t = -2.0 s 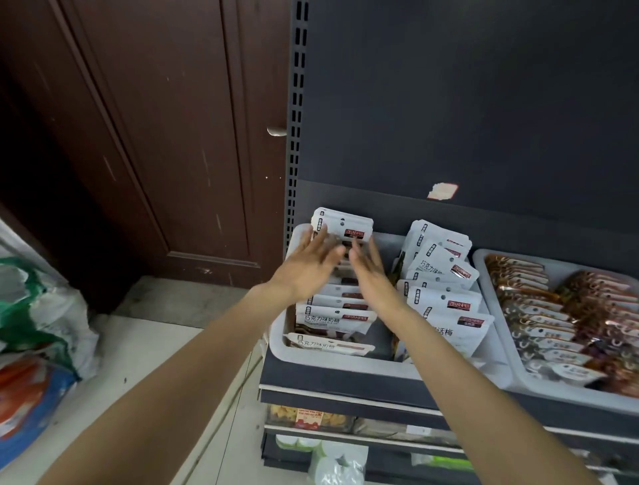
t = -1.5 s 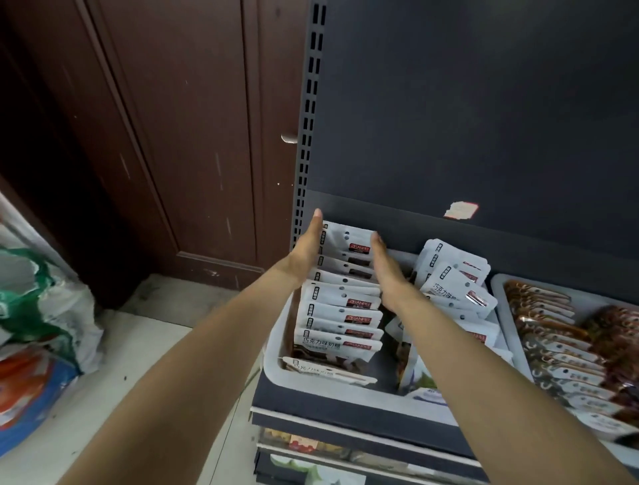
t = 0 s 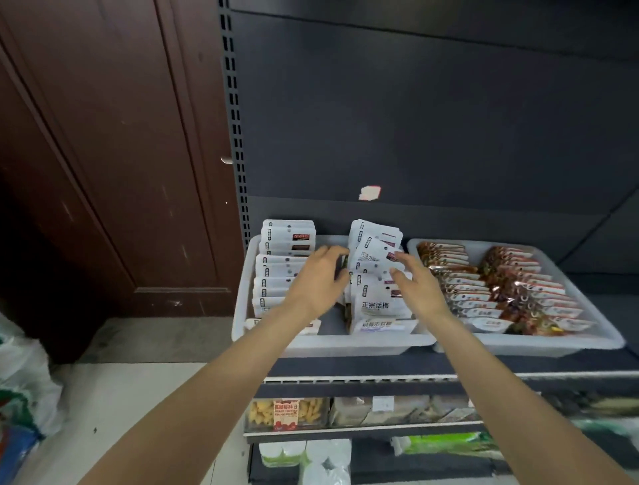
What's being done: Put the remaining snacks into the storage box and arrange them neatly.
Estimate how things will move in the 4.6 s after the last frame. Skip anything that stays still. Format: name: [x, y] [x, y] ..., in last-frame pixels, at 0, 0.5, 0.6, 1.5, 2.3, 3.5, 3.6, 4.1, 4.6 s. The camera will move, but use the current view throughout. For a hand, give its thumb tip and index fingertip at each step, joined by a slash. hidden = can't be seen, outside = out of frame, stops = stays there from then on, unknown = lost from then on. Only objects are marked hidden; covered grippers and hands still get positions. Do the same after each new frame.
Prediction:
white and purple gummy pouch: hidden hidden hidden [384, 261] [376, 263] [367, 252] [368, 261] [365, 263] [368, 249]
left hand: [344, 266]/[346, 247] [387, 247]/[375, 230] [383, 243]/[378, 249] [381, 272]/[382, 262] [374, 276]/[376, 271] [376, 283]/[368, 290] [380, 282]/[365, 293] [387, 277]/[362, 299] [379, 286]/[367, 295]
right hand: [392, 266]/[393, 249] [399, 255]/[389, 254] [405, 250]/[395, 256] [403, 239]/[392, 235] [382, 273]/[369, 260] [372, 261]/[370, 243] [374, 277]/[364, 255] [375, 272]/[367, 264] [378, 238]/[374, 224]

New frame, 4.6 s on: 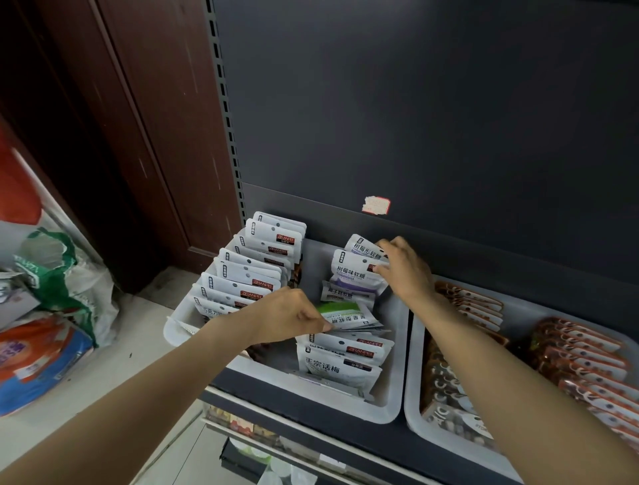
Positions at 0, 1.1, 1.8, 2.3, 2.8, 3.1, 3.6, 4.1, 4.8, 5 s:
white and green apple gummy pouch: [345, 316] [340, 304] [341, 304] hidden hidden hidden hidden hidden hidden hidden
white and purple gummy pouch: [357, 273] [360, 272] [369, 261] [363, 265] [360, 261] [357, 258] [369, 252] stops
white and purple raspberry gummy pouch: hidden hidden hidden hidden hidden hidden [347, 296] [342, 288] [354, 278] [338, 265]
left hand: [334, 327]/[326, 330] [327, 288]/[326, 281] [330, 275]/[334, 277] [340, 266]/[341, 265] [324, 299]/[327, 296] [345, 270]/[351, 266] [343, 279]/[333, 247] [317, 266]/[332, 251] [337, 292]/[343, 277] [335, 324]/[340, 298]
right hand: [375, 263]/[377, 244] [382, 261]/[386, 263] [397, 247]/[400, 252] [368, 278]/[367, 274] [373, 274]/[372, 283] [381, 260]/[372, 254] [368, 284]/[376, 250] [367, 296]/[387, 260] [369, 306]/[370, 304] [366, 323]/[366, 311]

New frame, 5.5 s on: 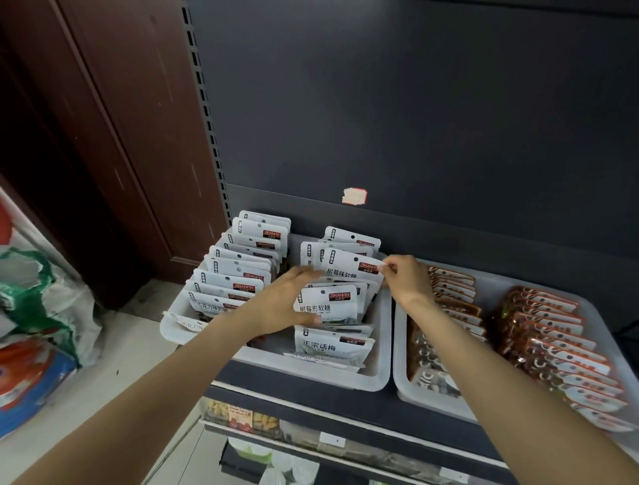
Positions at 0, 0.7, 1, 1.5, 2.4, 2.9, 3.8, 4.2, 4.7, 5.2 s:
white and olive preserved plum pouch: [332, 348] [332, 348] [332, 348] [332, 348] [331, 325] [366, 307] [348, 320] [354, 326] [349, 338] [333, 323]
white and purple raspberry gummy pouch: [324, 363] [324, 363] [324, 363] [324, 363] [324, 363] [324, 363] [324, 363] [309, 344] [323, 313] [322, 331]
white and purple raspberry gummy pouch: [327, 303] [329, 302] [333, 286] [343, 273] hidden hidden hidden hidden hidden hidden
left hand: [321, 316]/[326, 267] [313, 307]/[297, 270] [312, 317]/[320, 307] [319, 310]/[320, 309] [309, 295]/[311, 277] [305, 314]/[307, 284] [315, 304]/[316, 282] [302, 322]/[316, 322] [316, 310]/[315, 282] [302, 306]/[306, 306]
right hand: [380, 263]/[379, 271] [376, 268]/[372, 268] [368, 273]/[367, 255] [369, 292]/[368, 287] [357, 314]/[366, 284] [417, 293]/[413, 297] [376, 306]/[379, 320] [364, 323]/[362, 317] [368, 316]/[369, 330] [352, 305]/[349, 302]

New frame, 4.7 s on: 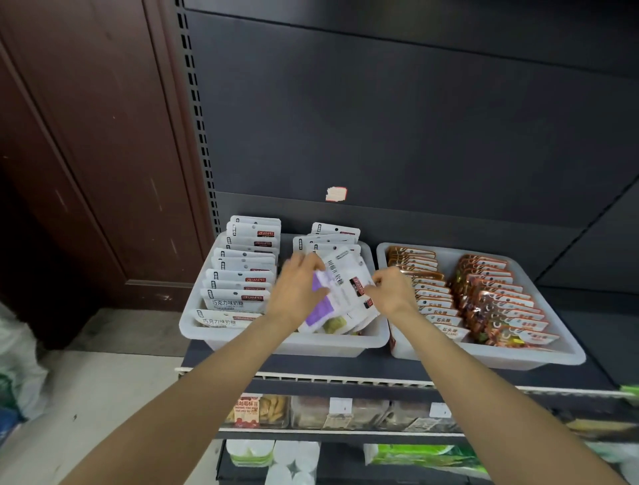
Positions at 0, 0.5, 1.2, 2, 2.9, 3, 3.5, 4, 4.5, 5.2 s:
white and olive preserved plum pouch: [354, 308] [340, 298] [337, 316] [351, 305] [326, 281] [327, 290] [338, 294] [344, 294] [347, 292] [348, 283]
white and purple raspberry gummy pouch: [329, 292] [330, 308] [322, 315] [316, 299] [324, 311] [325, 316] [337, 324] [343, 320] stops
left hand: [327, 288]/[322, 266] [315, 286]/[316, 287] [307, 307]/[319, 303] [312, 282]/[319, 271] [317, 302]/[311, 252] [316, 308]/[309, 259] [322, 323]/[314, 270] [331, 311]/[328, 265] [328, 314]/[325, 258] [316, 236]/[301, 235]
right hand: [368, 288]/[371, 297] [354, 280]/[348, 280] [357, 308]/[349, 279] [345, 273]/[339, 270] [341, 301]/[335, 274] [337, 304]/[332, 275] [349, 285]/[343, 273] [348, 275]/[349, 259] [352, 269]/[349, 269] [340, 255]/[346, 246]

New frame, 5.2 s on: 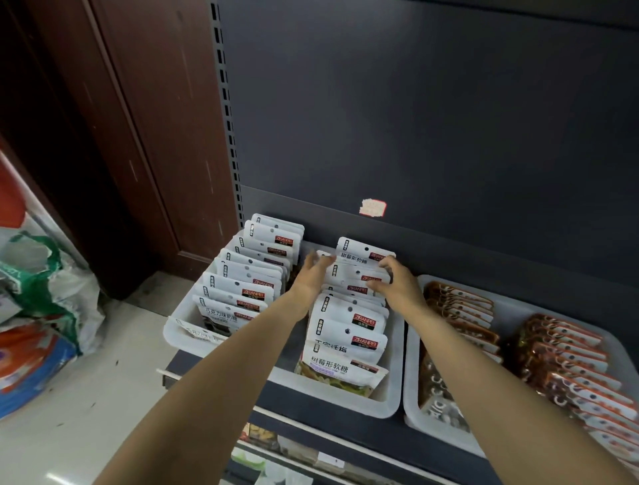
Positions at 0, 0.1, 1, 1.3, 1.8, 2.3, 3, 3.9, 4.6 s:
left hand: [336, 255]/[322, 250] [342, 259]/[342, 257] [336, 240]/[352, 256] [333, 253]/[335, 264] [345, 251]/[338, 239] [340, 253]/[351, 276] [331, 245]/[337, 258] [327, 266]/[343, 282] [320, 276]/[329, 275]
right hand: [364, 282]/[373, 273] [370, 284]/[378, 282] [369, 269]/[385, 248] [386, 271]/[384, 279] [394, 266]/[398, 254] [379, 274]/[390, 266] [384, 263]/[396, 260] [390, 289]/[390, 276] [389, 304]/[398, 292]

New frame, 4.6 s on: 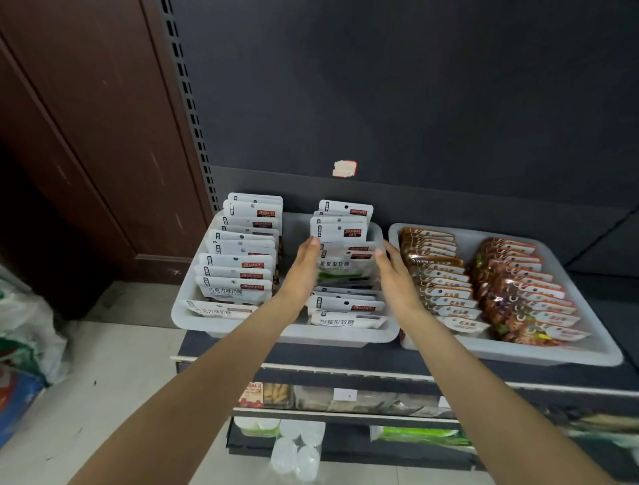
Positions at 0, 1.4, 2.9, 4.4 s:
white and green apple gummy pouch: [346, 264] [368, 237] [338, 261] hidden
left hand: [315, 235]/[318, 235] [325, 252]/[321, 229] [320, 243]/[313, 225] [299, 231]/[305, 229]
right hand: [379, 246]/[382, 237] [400, 222]/[405, 229] [355, 245]/[351, 244] [380, 246]/[380, 242]

